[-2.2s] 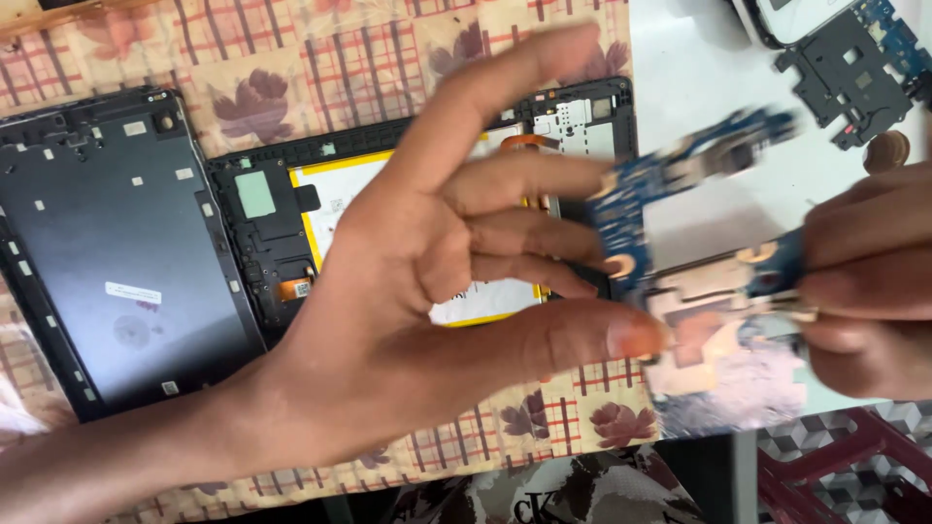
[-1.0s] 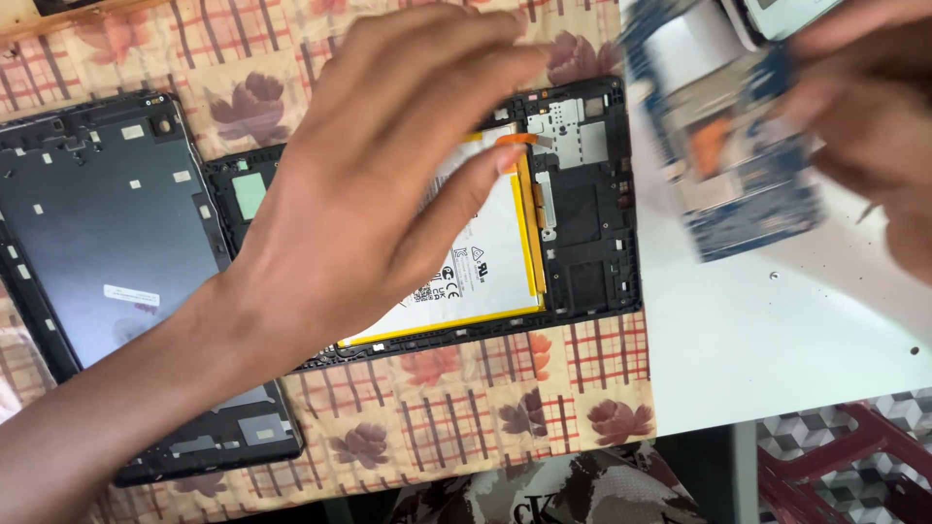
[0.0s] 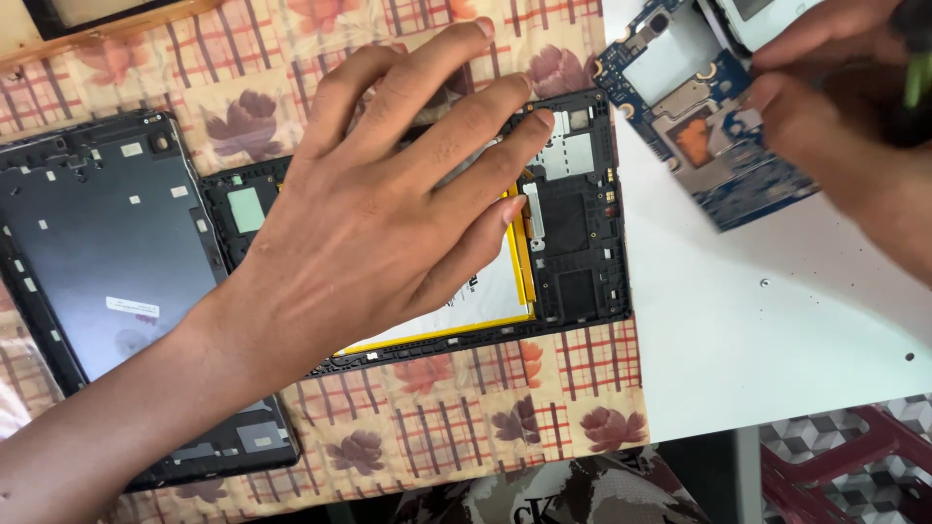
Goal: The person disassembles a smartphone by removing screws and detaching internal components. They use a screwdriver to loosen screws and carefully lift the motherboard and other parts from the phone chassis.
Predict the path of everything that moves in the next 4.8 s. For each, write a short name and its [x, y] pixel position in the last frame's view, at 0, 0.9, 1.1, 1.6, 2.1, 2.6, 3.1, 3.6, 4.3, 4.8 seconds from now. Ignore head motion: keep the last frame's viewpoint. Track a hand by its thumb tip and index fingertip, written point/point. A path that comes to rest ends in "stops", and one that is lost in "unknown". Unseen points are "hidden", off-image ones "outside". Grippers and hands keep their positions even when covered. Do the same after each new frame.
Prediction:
blue motherboard: [702, 134] [672, 150] [672, 150] [672, 150] [672, 150] [672, 150] [687, 160] [598, 227] [578, 226] [575, 232]
black and green screwdriver: [914, 80] [857, 217] [819, 128] [820, 67] [699, 136] [853, 35] [740, 154] [721, 168] [690, 192] [689, 210]
left hand: [513, 206]/[527, 133] [477, 203]/[554, 162] [485, 217]/[547, 170] [451, 215]/[531, 174] [449, 224]/[533, 172] [450, 220]/[533, 172] [448, 219]/[535, 168] [460, 216]/[521, 173] [483, 225]/[508, 213] [483, 229]/[501, 213]
right hand: [748, 105]/[748, 75] [791, 255]/[769, 212] [737, 150]/[732, 91] [728, 119]/[702, 113] [643, 170]/[680, 81] [775, 89]/[730, 76] [742, 238]/[685, 34] [649, 325]/[593, 170] [615, 329]/[566, 176] [617, 336]/[571, 201]

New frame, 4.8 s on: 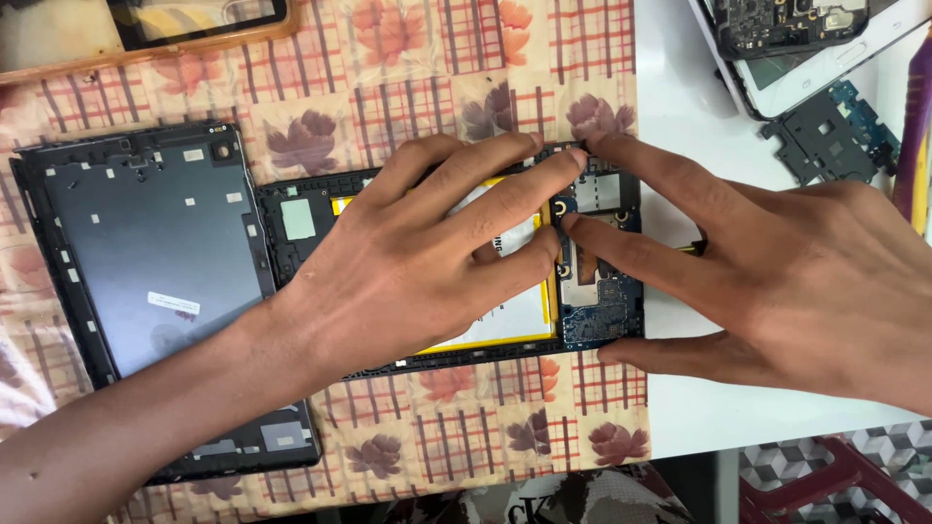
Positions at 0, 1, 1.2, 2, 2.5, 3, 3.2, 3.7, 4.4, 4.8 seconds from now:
blue motherboard: [596, 262] [599, 265] [597, 262] [639, 244] [684, 205] [679, 251] [682, 260] stops
black and green screwdriver: [695, 249] [641, 281] [654, 275] [701, 255] [751, 211] [715, 253] [793, 230] [701, 192] [678, 152] [688, 180]
left hand: [507, 253]/[528, 240] [525, 259]/[549, 235] [527, 259]/[550, 238] [522, 258]/[543, 242] [535, 304]/[526, 266] [517, 213]/[590, 193] [489, 234]/[547, 185] [491, 228]/[516, 189] [488, 223]/[539, 161] [498, 225]/[553, 185]
right hand: [623, 359]/[588, 232] [605, 357]/[594, 228] [626, 352]/[607, 223] [654, 340]/[631, 208] [697, 303]/[691, 156] [692, 324]/[667, 215] [691, 236]/[673, 163] [639, 234]/[639, 168] [625, 221]/[649, 141] [671, 197]/[615, 132]

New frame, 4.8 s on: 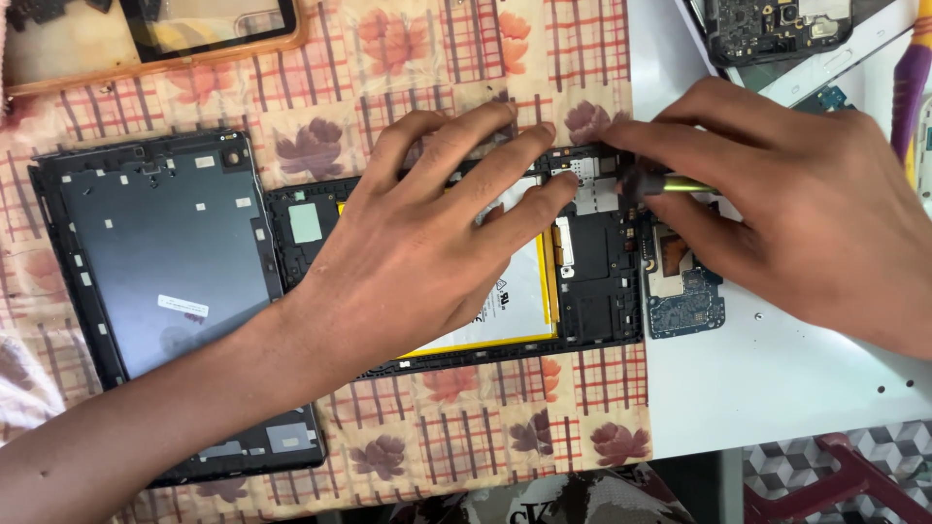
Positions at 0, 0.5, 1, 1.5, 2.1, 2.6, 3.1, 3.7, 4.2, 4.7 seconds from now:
blue motherboard: [676, 262] [676, 262] [676, 262] [693, 291] [649, 244] [627, 239] [601, 232] [598, 266] [601, 262] [597, 258]
black and green screwdriver: [684, 183] [669, 142] [688, 136] [715, 224] [762, 109] [751, 105] [699, 106] [620, 246] [637, 248] [633, 262]
left hand: [500, 229]/[553, 189] [490, 230]/[550, 162] [491, 230]/[557, 154] [525, 272]/[549, 256] [526, 268]/[548, 251] [503, 253]/[576, 247] [508, 261]/[529, 258] [503, 258]/[524, 258] [501, 255]/[517, 262] [506, 256]/[523, 256]
right hand: [669, 200]/[613, 138] [657, 171]/[641, 150] [638, 181]/[634, 133] [731, 322]/[693, 177] [658, 175]/[675, 139] [662, 161]/[674, 126] [614, 159]/[633, 121] [607, 354]/[586, 217] [614, 352]/[612, 175] [603, 361]/[602, 195]

